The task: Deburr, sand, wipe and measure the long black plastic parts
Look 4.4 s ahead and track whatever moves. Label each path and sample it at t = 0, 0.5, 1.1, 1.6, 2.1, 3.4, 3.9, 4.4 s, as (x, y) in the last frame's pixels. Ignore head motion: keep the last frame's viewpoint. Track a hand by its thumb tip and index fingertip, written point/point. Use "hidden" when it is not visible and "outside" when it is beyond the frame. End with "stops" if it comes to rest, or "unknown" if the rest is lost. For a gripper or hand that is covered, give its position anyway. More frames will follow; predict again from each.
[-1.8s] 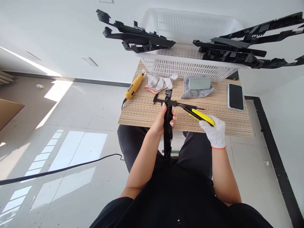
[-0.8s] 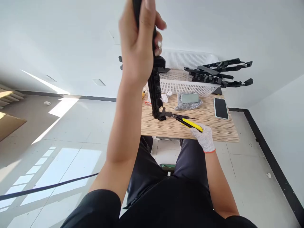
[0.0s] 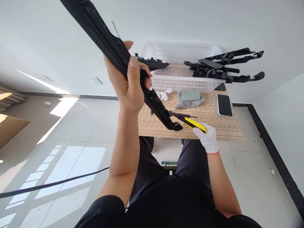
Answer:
long black plastic part: (126, 63) (108, 63) (104, 59) (125, 78) (179, 81) (165, 75) (162, 75) (163, 74)
yellow utility knife: (192, 123) (196, 115) stops
gray and white sanding block: (191, 96) (191, 96) (191, 96) (191, 96) (191, 96) (202, 95) (191, 112) (174, 126)
left hand: (133, 54)/(128, 50) (110, 52)/(109, 39) (76, 40)/(123, 37) (126, 101)/(156, 98) (180, 142)/(174, 120) (175, 120)/(170, 110) (161, 111)/(172, 113) (161, 112)/(172, 115)
right hand: (193, 128)/(192, 126) (196, 122)/(197, 115) (196, 119)/(193, 110) (165, 134)/(164, 129) (173, 122)/(171, 128) (194, 104)/(197, 100) (193, 118)/(196, 109) (180, 121)/(183, 111)

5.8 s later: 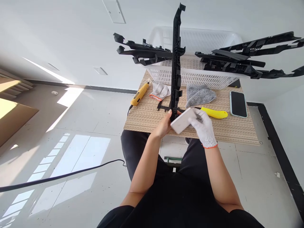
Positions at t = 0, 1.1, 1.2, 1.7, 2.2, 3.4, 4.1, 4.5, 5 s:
long black plastic part: (176, 65) (178, 67) (178, 68) (182, 67) (182, 68) (183, 70) (184, 71) (181, 69) (176, 68)
gray and white sanding block: (183, 120) (184, 120) (185, 119) (185, 119) (186, 120) (190, 123) (181, 134) (186, 121) (179, 127)
right hand: (189, 117)/(191, 110) (188, 120)/(191, 110) (189, 120)/(192, 110) (190, 118)/(193, 110) (191, 118)/(192, 111) (194, 121)/(195, 115) (187, 126)/(189, 118) (191, 120)/(194, 113) (188, 125)/(186, 118)

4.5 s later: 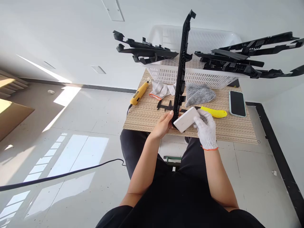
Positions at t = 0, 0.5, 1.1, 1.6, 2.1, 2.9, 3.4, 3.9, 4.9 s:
gray and white sanding block: (186, 120) (180, 127) (188, 125) (182, 124) (186, 120) (189, 121) (190, 120) (183, 128) (189, 110)
right hand: (192, 119)/(195, 112) (189, 124)/(186, 117) (190, 131)/(195, 129) (188, 122)/(188, 111) (190, 121)/(190, 111) (191, 122)/(192, 114) (194, 120)/(196, 112) (184, 138)/(187, 117) (191, 112)/(192, 111)

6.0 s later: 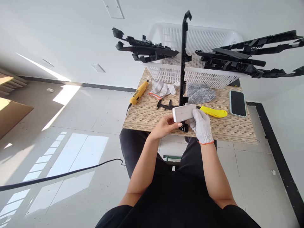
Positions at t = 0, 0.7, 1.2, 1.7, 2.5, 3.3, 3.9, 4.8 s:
long black plastic part: (183, 70) (185, 70) (187, 70) (186, 70) (186, 71) (174, 71) (180, 71) (184, 72)
right hand: (192, 109)/(191, 114) (193, 111)/(193, 116) (193, 112)/(193, 115) (193, 112)/(194, 114) (200, 109)/(199, 113) (195, 110)/(193, 114) (198, 109)/(197, 113) (196, 111)/(196, 114)

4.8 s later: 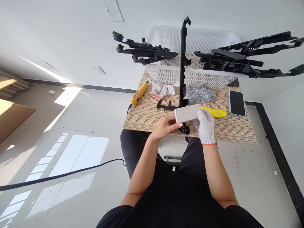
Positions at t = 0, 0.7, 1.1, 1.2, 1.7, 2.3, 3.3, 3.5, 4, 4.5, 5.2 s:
gray and white sanding block: (188, 113) (190, 112) (186, 114) (188, 113) (190, 113) (183, 115) (181, 116) (184, 115) (183, 115) (187, 113) (182, 116)

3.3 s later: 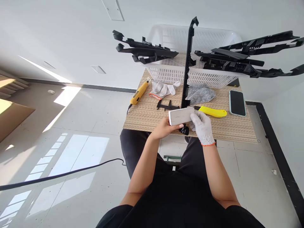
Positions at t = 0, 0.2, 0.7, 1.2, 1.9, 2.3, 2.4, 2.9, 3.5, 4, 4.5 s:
long black plastic part: (186, 73) (187, 73) (186, 73) (179, 73) (182, 73) stops
gray and white sanding block: (182, 116) (185, 115) (184, 115) (187, 113) (182, 116) (186, 114) (182, 116) (183, 115) (191, 112) (197, 117) (186, 115)
right hand: (195, 110)/(195, 114) (197, 110)/(196, 114) (197, 109)/(197, 113) (199, 109)/(199, 114) (195, 111)/(195, 114) (196, 110)/(196, 114) (195, 111)/(196, 114) (196, 110)/(197, 114) (198, 110)/(198, 114) (209, 111)/(203, 111) (194, 114)/(195, 107)

